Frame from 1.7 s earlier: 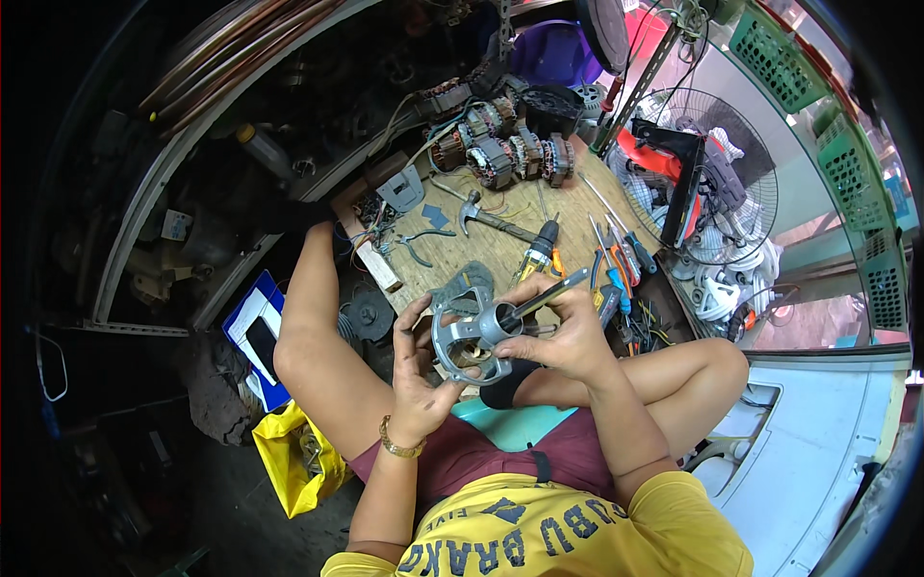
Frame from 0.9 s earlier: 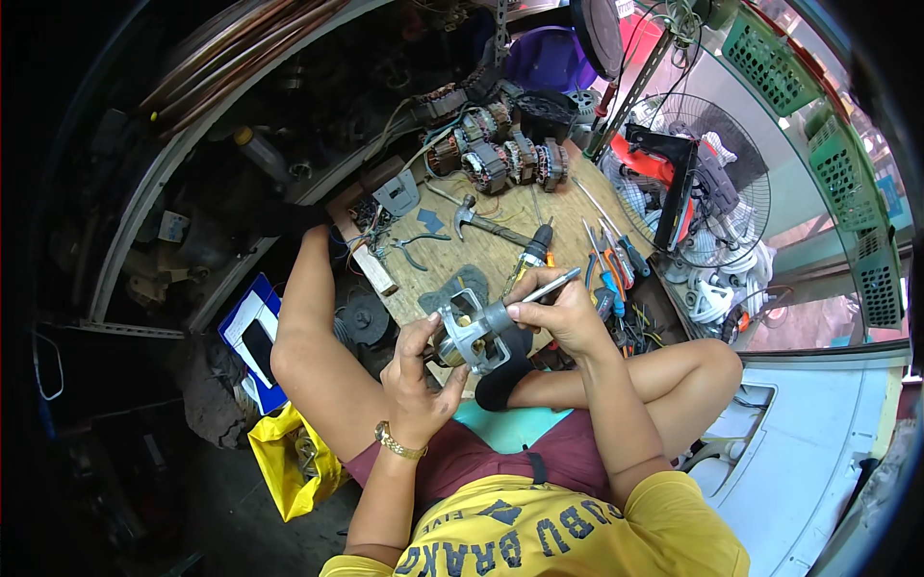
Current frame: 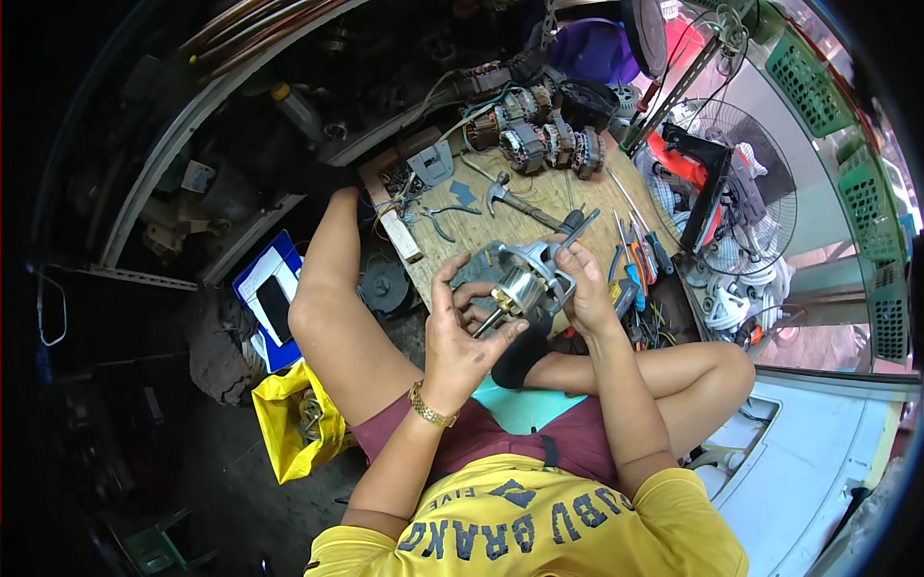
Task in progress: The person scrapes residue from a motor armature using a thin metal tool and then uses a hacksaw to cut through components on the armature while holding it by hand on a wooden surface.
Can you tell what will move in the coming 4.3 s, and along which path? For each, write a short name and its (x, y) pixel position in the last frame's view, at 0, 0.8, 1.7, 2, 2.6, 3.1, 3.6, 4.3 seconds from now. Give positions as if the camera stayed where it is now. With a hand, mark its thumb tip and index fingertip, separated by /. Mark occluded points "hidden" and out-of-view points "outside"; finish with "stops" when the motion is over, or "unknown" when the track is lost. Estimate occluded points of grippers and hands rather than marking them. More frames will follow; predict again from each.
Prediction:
motor rotor with shaft and metal end housing: (528, 284) (555, 283) (519, 281) (514, 262) (560, 196) (617, 186) (639, 178) (671, 191)
left hand: (523, 325)/(467, 261) (513, 324)/(498, 321) (512, 323)/(484, 286) (506, 304)/(483, 265) (449, 280)/(440, 248) (467, 295)/(460, 265) unknown
right hand: (554, 253)/(537, 247) (589, 253)/(569, 244) (531, 298)/(524, 240) (517, 287)/(519, 230) (550, 201)/(568, 197) (612, 187)/(633, 183) (646, 178)/(661, 181) (661, 196)/(691, 200)

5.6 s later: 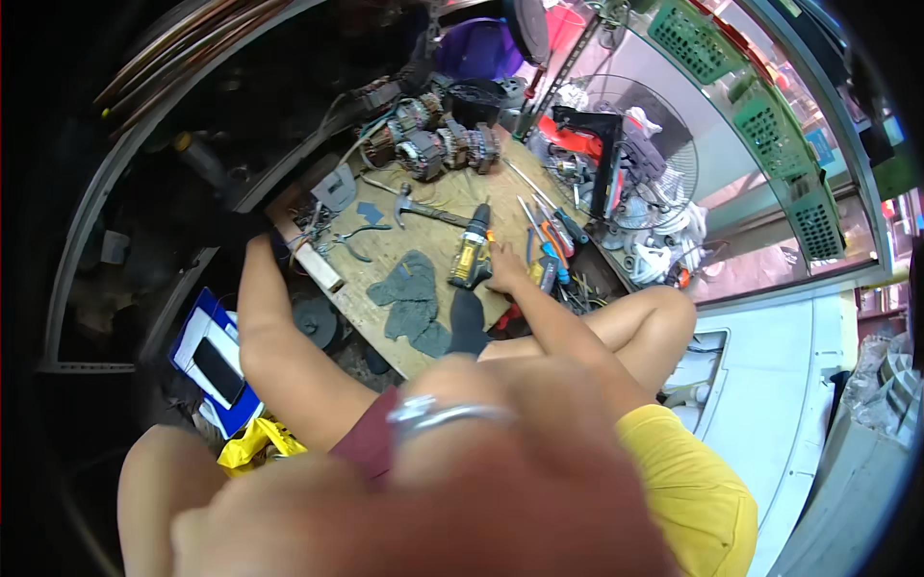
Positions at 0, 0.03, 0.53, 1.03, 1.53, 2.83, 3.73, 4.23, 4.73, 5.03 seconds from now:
yellow and black cordless drill: (479, 263) (495, 258) (517, 229) (535, 198) (535, 188) stops
claw hammer: (426, 211) (426, 211) (426, 211) (426, 211) (424, 204) (503, 220) stops
left hand: (497, 523)/(515, 474) (485, 516)/(501, 468) (378, 325)/(378, 301) (392, 315)/(390, 286) (407, 318)/(402, 290) (233, 345)/(192, 358) (223, 334)/(185, 353) (228, 217)/(218, 211) (339, 214)/(333, 202) (328, 213)/(320, 201)
right hand: (495, 283)/(499, 246) (497, 282)/(502, 244) (505, 247)/(520, 213) (526, 212)/(538, 193) (457, 223)/(453, 198) (492, 288)/(493, 260) (480, 298)/(481, 272) (474, 313)/(469, 292) (466, 316)/(462, 298) (452, 304)/(449, 287)

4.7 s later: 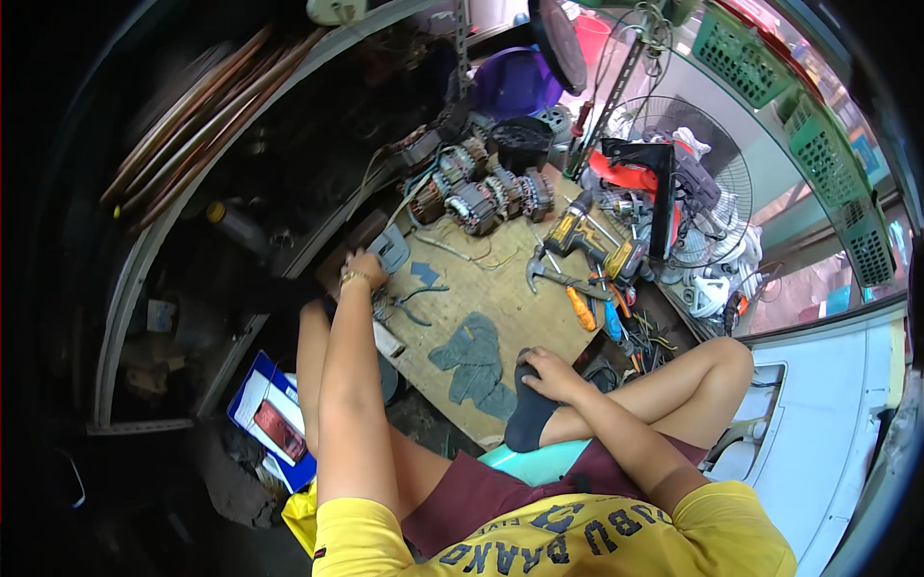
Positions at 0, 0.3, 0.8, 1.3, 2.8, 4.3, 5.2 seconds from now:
grey metal plate: (388, 250) (378, 259) (467, 316) (507, 321) (552, 116) hidden hidden
black plastic bag: (521, 136) (521, 136) (521, 136) (521, 136) (501, 121) hidden hidden
left hand: (388, 281)/(379, 267) (376, 283)/(366, 269) (459, 360)/(459, 322) (484, 346)/(481, 314) (492, 125)/(480, 120) (502, 364)/(481, 343) (500, 366)/(482, 342)
right hand: (526, 382)/(521, 364) (511, 373)/(508, 355) (474, 323)/(478, 293) (518, 326)/(509, 320) (548, 122)/(549, 111) (422, 323)/(416, 288) (533, 263)/(541, 234)

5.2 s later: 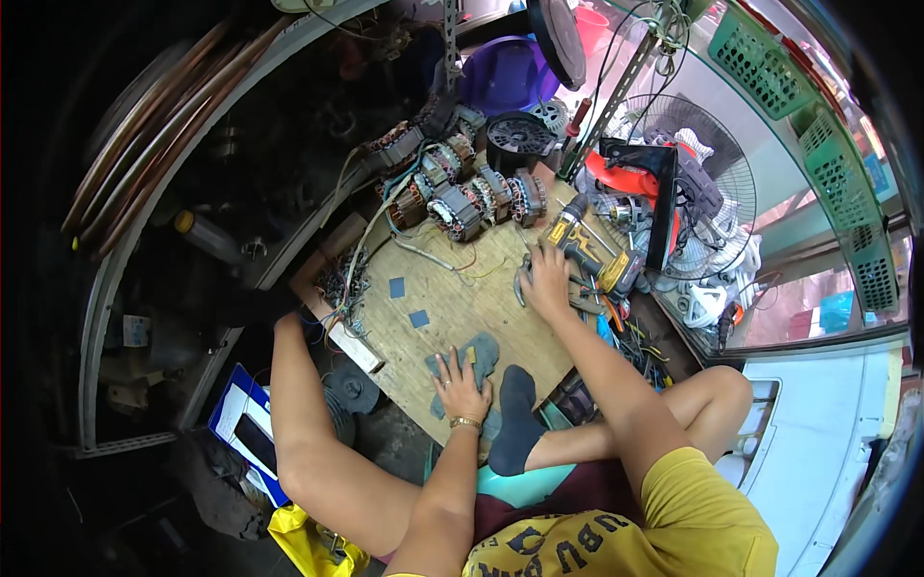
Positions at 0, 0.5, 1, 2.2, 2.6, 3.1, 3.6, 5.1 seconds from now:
thin motor stator with white-laced windings: (492, 196) (484, 198) (511, 222) (506, 324) (519, 325) (464, 326) (474, 328) (505, 311)
grey rag: (474, 368) (474, 368) (474, 368) (474, 368) (474, 368) (468, 390) (443, 391) (447, 400)
left hand: (483, 383)/(464, 358) (485, 384)/(466, 357) (458, 358)/(444, 347) (356, 304)/(360, 301) (389, 312)/(383, 283) (482, 383)/(441, 338) (437, 382)/(408, 365) (470, 315)/(460, 303)
right hand: (519, 275)/(529, 244) (479, 197)/(495, 174) (505, 223)/(530, 197) (500, 334)/(513, 307) (514, 313)/(525, 288) (462, 337)/(468, 304) (481, 330)/(491, 308) (490, 329)/(514, 308)

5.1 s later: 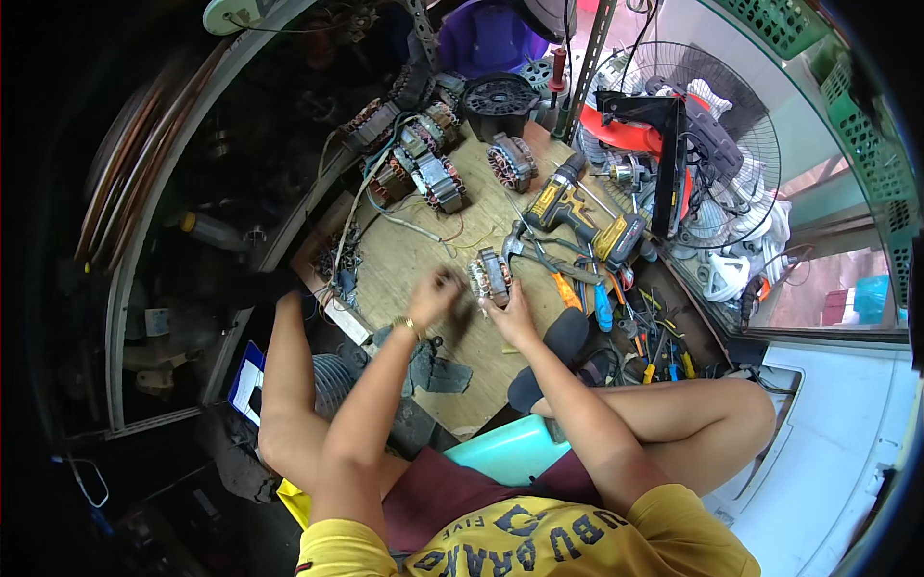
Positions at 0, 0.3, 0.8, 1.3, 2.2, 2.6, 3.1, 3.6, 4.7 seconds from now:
thin motor stator with white-laced windings: (491, 278) (485, 277) (492, 276) (451, 302) (420, 304) (409, 306) (417, 307) (406, 310) (415, 311)
thick motor stator with copper windings: (439, 183) (439, 177) (427, 253) (418, 311) (442, 318) stops
left hand: (450, 285)/(442, 272) (429, 173)/(421, 179) (430, 284)/(424, 257) (428, 347)/(426, 328) (436, 319)/(394, 285) (427, 318)/(382, 277) (433, 324)/(392, 289) (409, 318)/(380, 285) (429, 339)/(390, 291)
right hand: (471, 299)/(500, 275) (466, 306)/(496, 279) (479, 299)/(494, 281) (450, 318)/(462, 302) (490, 281)/(501, 260) (596, 234)/(599, 217) (727, 316)/(733, 303) (702, 349)/(718, 339) (786, 330)/(794, 329)

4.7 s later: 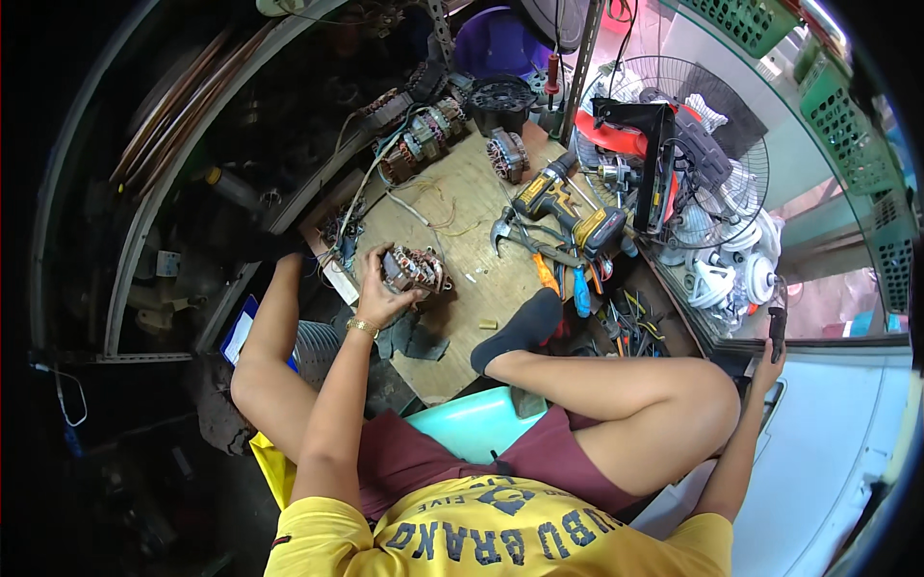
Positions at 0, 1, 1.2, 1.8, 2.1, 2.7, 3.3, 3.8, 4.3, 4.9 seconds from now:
hacksaw with black handle: (777, 329) (780, 316) (678, 320) (434, 342) (414, 329) (411, 314) (397, 291) (383, 273) (391, 271) (411, 314)
left hand: (418, 295)/(392, 247) (383, 288)/(360, 244) (378, 280)/(357, 236) (416, 293)/(394, 249) (409, 290)/(389, 248) (406, 295)/(406, 266) (401, 290)/(400, 269) (404, 290)/(408, 271) stops
right hand: (773, 340)/(783, 342) (771, 380)/(792, 347) (679, 393)/(701, 352) (461, 398)/(479, 381) (443, 401)/(460, 381) (432, 393)/(442, 370) (413, 361)/(425, 343) (405, 339)/(417, 322) (415, 338)/(428, 321) (433, 379)/(446, 358)

